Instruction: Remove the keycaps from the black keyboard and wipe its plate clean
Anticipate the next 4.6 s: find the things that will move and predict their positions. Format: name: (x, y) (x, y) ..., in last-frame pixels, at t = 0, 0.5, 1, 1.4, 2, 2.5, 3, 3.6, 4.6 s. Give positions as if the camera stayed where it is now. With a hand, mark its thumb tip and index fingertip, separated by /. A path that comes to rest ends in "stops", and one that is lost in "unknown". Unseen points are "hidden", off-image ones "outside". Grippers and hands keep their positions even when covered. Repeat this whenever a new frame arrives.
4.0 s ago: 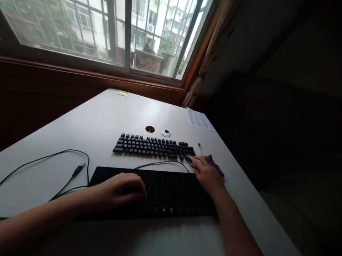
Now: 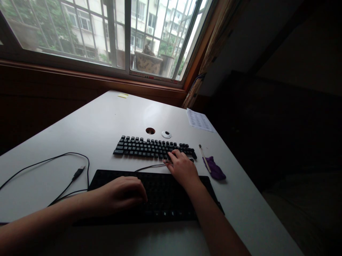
keycap puller with black handle: (168, 163) hidden hidden hidden hidden hidden hidden hidden (230, 168)
left hand: (142, 200)/(147, 202) (142, 201)/(146, 202) (141, 201)/(146, 202) (142, 201)/(146, 203) (142, 200)/(147, 202) (142, 200)/(147, 203) (143, 200)/(147, 203) (142, 200)/(147, 202) (142, 208)/(148, 208)
right hand: (166, 162)/(168, 154) (185, 157)/(180, 148) (194, 158)/(188, 150) (192, 159)/(186, 153) (190, 159)/(185, 153) (189, 159)/(185, 153) (187, 159)/(181, 153) (190, 158)/(186, 152) (239, 158)/(229, 163)

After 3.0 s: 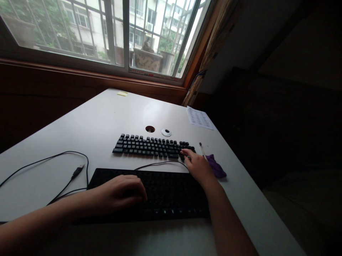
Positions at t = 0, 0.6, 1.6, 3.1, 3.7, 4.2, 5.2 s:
keycap puller with black handle: hidden hidden (230, 166) (243, 200) (199, 189) (162, 182) (162, 174)
black keycap: hidden hidden hidden (219, 199) (177, 192) (131, 237) hidden
left hand: (142, 199)/(146, 201) (142, 198)/(146, 201) (141, 206)/(147, 207) (138, 221)/(153, 213) (143, 204)/(153, 199) (142, 188)/(148, 178) (138, 180)/(143, 180)
right hand: (187, 158)/(181, 151) (191, 156)/(186, 150) (240, 156)/(229, 161) (227, 197)/(225, 201) (186, 190)/(185, 193) (149, 185)/(150, 187) (154, 173)/(156, 176)

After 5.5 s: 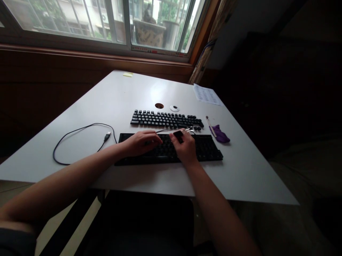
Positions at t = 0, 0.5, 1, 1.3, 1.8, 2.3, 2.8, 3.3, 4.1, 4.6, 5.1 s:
keycap puller with black handle: (178, 134) (180, 135) (179, 135) (178, 136) (184, 135) (176, 142) (169, 152) (193, 138) (204, 134) (208, 133) (208, 133)
black keycap: hidden hidden hidden hidden (163, 130) (163, 136) (161, 140) (184, 133) (203, 129) stops
left hand: (157, 143)/(161, 145) (149, 215)/(148, 215) unknown
right hand: (171, 134)/(174, 138) (174, 134)/(176, 139) (173, 135)/(174, 139) (172, 135)/(173, 139) (178, 134)/(176, 130) (174, 139)/(169, 136) (168, 148)/(159, 141) (188, 137)/(184, 132) (207, 132)/(203, 129) stops

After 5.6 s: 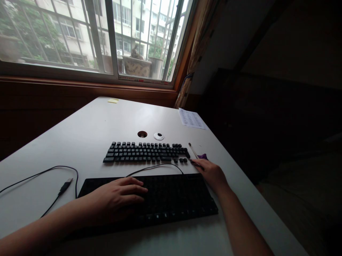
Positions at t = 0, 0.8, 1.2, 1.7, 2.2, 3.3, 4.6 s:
keycap puller with black handle: (196, 164) (202, 167) (200, 169) (197, 169) (198, 169) (196, 168) (214, 163)
right hand: (197, 165)/(191, 161) (201, 166)/(193, 160) (197, 167)/(190, 162) (195, 167)/(188, 162) (194, 167)/(188, 159) (194, 167)/(186, 161) (206, 159)/(207, 159)

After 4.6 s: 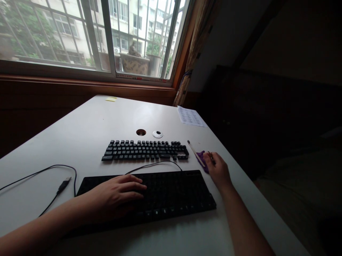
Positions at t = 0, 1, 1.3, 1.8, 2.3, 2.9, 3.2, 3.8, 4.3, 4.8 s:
keycap puller with black handle: (212, 160) (224, 192) (219, 193) (220, 194) (229, 200) (229, 193) (227, 199) (234, 204) (241, 208) (238, 216)
right hand: (204, 156)/(205, 156) (227, 188)/(231, 192) (219, 193)/(224, 193) (213, 191)/(211, 190) (216, 193)/(216, 199) (215, 189)/(219, 196) (215, 194)/(216, 199) (229, 193)/(229, 199) (228, 206)/(232, 207) (228, 217)/(228, 216)

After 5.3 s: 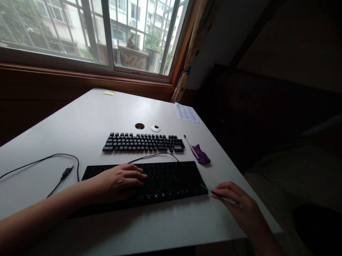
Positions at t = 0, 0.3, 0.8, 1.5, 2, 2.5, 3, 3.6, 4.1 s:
keycap puller with black handle: (221, 196) (224, 195) (236, 195) (215, 185) (219, 188) (233, 184) (226, 181) (224, 178) (221, 179)
right hand: (215, 196)/(213, 194) (216, 195)/(216, 194) (225, 195)/(226, 193) (207, 182)/(207, 183) (208, 184)/(211, 191) (219, 180)/(222, 182) (224, 179)/(227, 175) (226, 180)/(228, 177) (223, 170)/(216, 178)

